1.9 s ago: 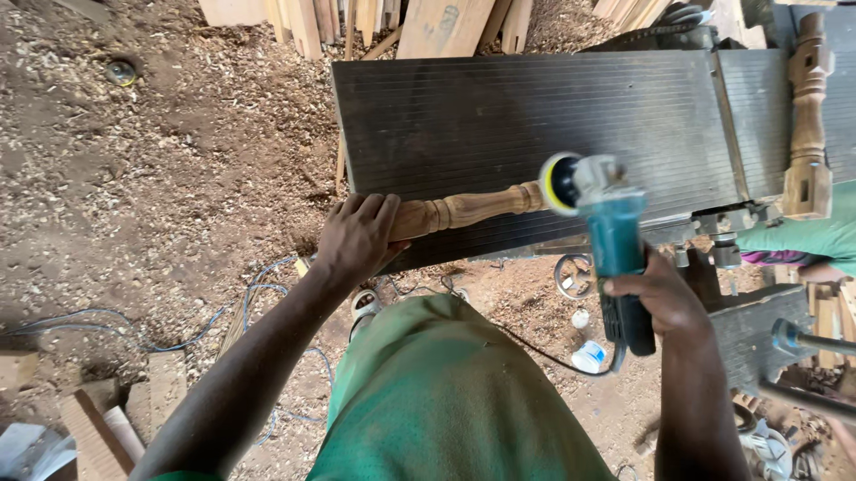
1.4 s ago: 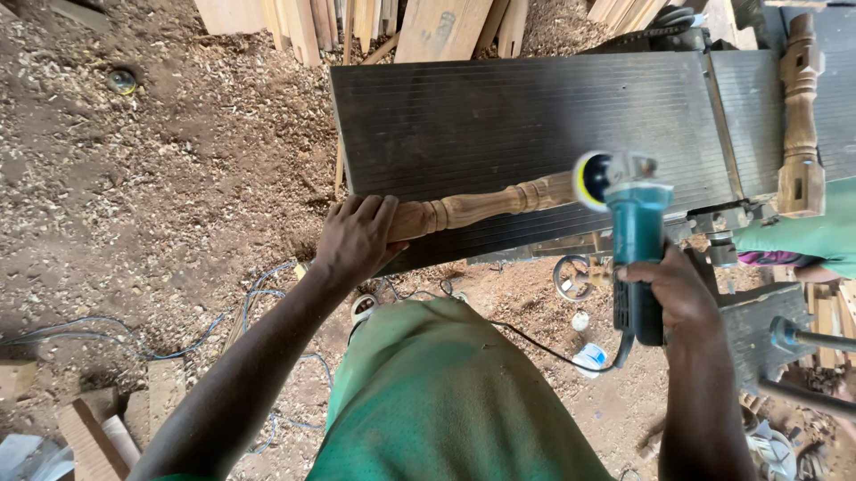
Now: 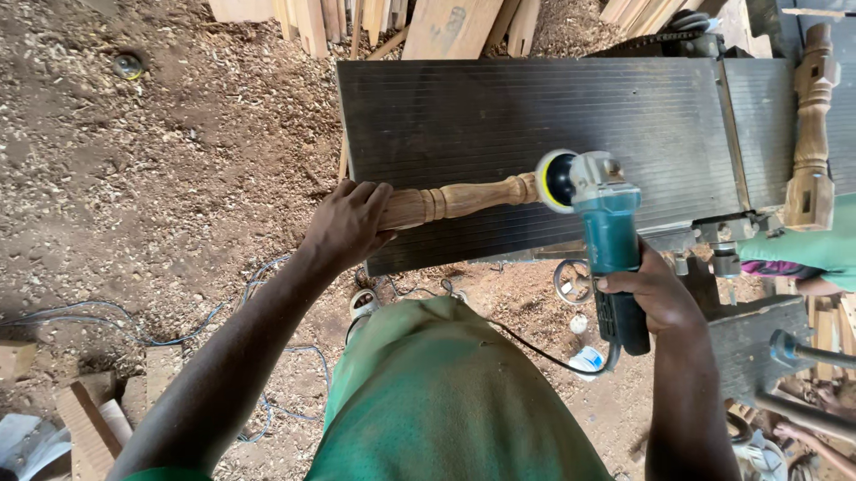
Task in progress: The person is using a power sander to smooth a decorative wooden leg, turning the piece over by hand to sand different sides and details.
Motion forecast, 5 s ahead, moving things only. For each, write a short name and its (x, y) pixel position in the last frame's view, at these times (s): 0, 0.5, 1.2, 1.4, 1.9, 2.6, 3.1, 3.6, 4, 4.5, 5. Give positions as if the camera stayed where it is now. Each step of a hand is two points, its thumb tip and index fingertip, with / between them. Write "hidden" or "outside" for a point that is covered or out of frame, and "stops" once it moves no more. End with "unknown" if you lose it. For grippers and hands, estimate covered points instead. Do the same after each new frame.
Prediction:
teal power sander: (610, 231) (642, 222) (644, 215) (698, 229) (644, 229) (602, 220) (686, 260) (637, 341) (674, 414) (496, 331) (162, 387)
turned wooden leg, lighter wood: (471, 198) (472, 200) (482, 194) (491, 186) (484, 172) (478, 183) (499, 165) stops
left hand: (395, 241)/(386, 189) (396, 243)/(390, 189) (403, 236)/(394, 185) (408, 224)/(395, 198) (396, 222)/(385, 161) (395, 222)/(393, 168) (559, 313)/(557, 264) (651, 377)/(650, 355) (689, 448)/(690, 402) (524, 356)/(519, 297) (188, 405)/(168, 335)
right hand: (607, 279)/(610, 241) (618, 266)/(627, 234) (627, 260)/(640, 235) (672, 268)/(672, 239) (630, 268)/(632, 235) (597, 258)/(607, 222) (654, 307)/(676, 254) (599, 396)/(661, 349) outside/(676, 447) (610, 438)/(620, 412) (504, 289)/(511, 253)

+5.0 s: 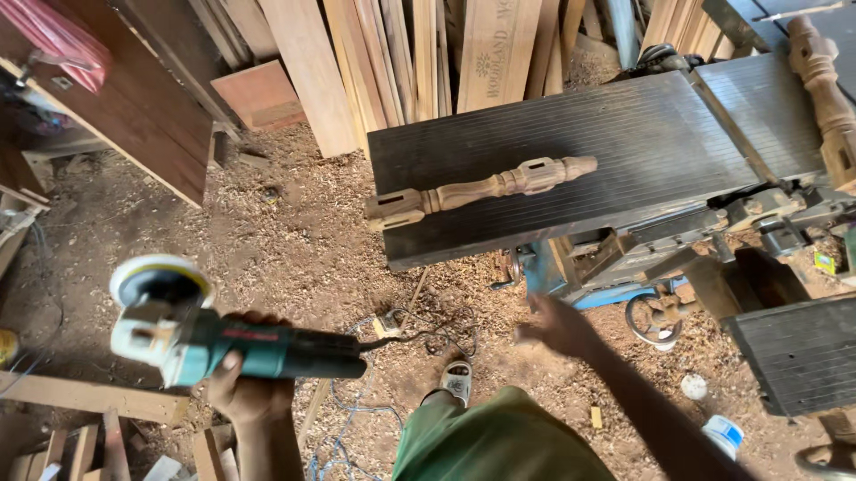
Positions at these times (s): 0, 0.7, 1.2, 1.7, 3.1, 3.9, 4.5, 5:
teal power sander: (225, 347) (301, 266) (427, 265) hidden (490, 300) (390, 317) (313, 330) (430, 339)
turned wooden leg, lighter wood: (476, 190) (490, 226) outside outside hidden hidden hidden hidden
turned wooden leg, darker wood: (827, 100) (827, 100) (827, 100) (827, 100) (827, 100) (827, 100) (781, 139) (666, 170)
left hand: (236, 359)/(234, 319) (294, 278)/(315, 241) (427, 230)/(451, 241) (593, 257)/(618, 263) (487, 319)/(505, 293) (376, 262)/(372, 243) (413, 289)/(404, 271) (437, 347)/(416, 321)
right hand: (516, 328)/(527, 299) (533, 276)/(553, 264) outside outside outside (725, 224)/(773, 186) (718, 167)/(748, 162) unknown

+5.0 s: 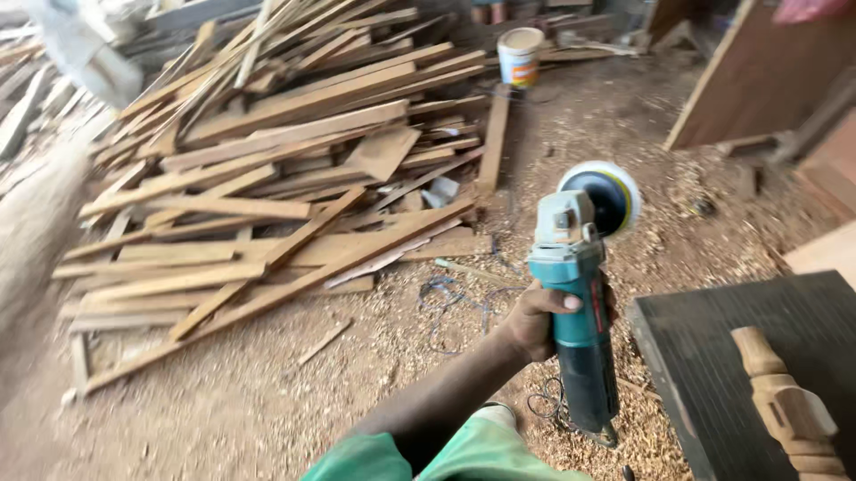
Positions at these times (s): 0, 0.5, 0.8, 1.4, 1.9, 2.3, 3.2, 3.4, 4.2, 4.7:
teal power sander: (576, 297) (591, 307) (711, 353) outside outside outside outside outside outside outside
turned wooden leg, darker wood: outside outside outside outside outside (803, 390) (820, 410) (811, 412) (799, 409) (801, 416)
left hand: (570, 305)/(593, 277) (587, 316)/(612, 297) (708, 369)/(750, 353) outside (795, 341)/outside (705, 331)/(763, 311) (700, 346)/(726, 303) (695, 347)/(726, 307) (694, 350)/(721, 310) (688, 350)/(723, 312)

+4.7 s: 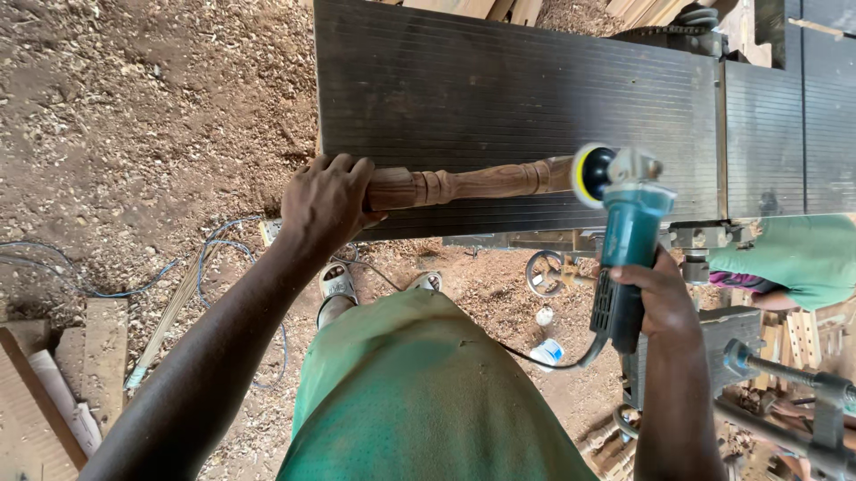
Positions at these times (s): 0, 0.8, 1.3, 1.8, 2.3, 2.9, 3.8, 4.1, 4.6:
teal power sander: (630, 234) (642, 219) (648, 217) (621, 223) (615, 230) (651, 214) (651, 205) (640, 205) (683, 238)
right hand: (609, 276)/(615, 239) (619, 257)/(627, 230) (630, 248)/(636, 223) (612, 257)/(619, 228) (604, 270)/(604, 234) (627, 247)/(637, 227) (630, 241)/(638, 213) (624, 246)/(629, 216) (668, 264)/(667, 239)

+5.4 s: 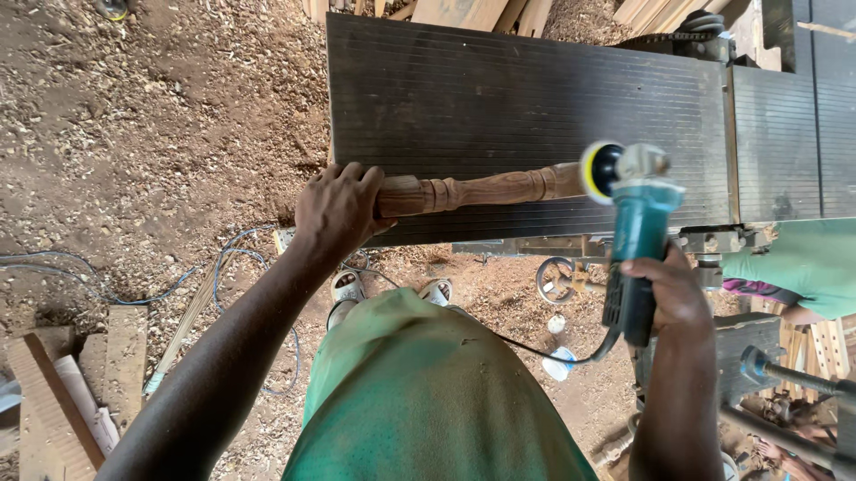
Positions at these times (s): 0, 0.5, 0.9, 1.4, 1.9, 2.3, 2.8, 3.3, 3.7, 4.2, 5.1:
teal power sander: (639, 234) (667, 231) (713, 264) (650, 250) (629, 239) (628, 231) (625, 227) (640, 212) (648, 215) (647, 219) (660, 223)
left hand: (391, 229)/(367, 184) (401, 228)/(365, 183) (389, 195)/(365, 180) (394, 218)/(364, 174) (397, 219)/(375, 168) stops
right hand: (620, 271)/(630, 236) (647, 265)/(647, 240) (681, 299)/(678, 264) (627, 275)/(631, 247) (615, 267)/(620, 239) (612, 260)/(622, 232) (611, 256)/(614, 229) (621, 240)/(626, 222) (625, 239)/(634, 224) (631, 246)/(636, 228) (647, 247)/(643, 230)

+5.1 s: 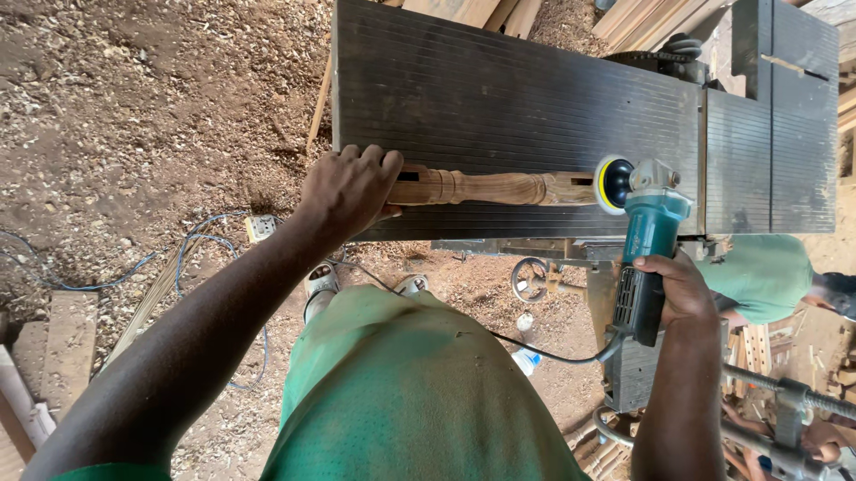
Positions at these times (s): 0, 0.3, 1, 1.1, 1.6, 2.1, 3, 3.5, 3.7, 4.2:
teal power sander: (650, 238) (616, 239) (636, 236) (617, 249) (628, 239) (682, 273) (635, 232) (622, 233) (632, 225) (631, 220)
turned wooden leg, darker wood: (471, 187) (470, 186) (469, 185) (469, 189) (470, 180) (481, 176) (472, 164) stops
left hand: (397, 221)/(379, 168) (397, 220)/(379, 168) (395, 218)/(377, 167) (396, 220)/(377, 168) (394, 216)/(376, 161) (408, 194)/(380, 160) (637, 313)/(617, 230) (636, 308)/(615, 235) (637, 305)/(620, 240) (638, 297)/(617, 233)
right hand: (637, 261)/(632, 243) (607, 270)/(615, 245) (619, 262)/(633, 240) (608, 277)/(617, 247) (615, 273)/(628, 241) (665, 303)/(653, 275) (621, 261)/(621, 231) (614, 267)/(613, 230) (620, 254)/(623, 225) (615, 253)/(616, 226)

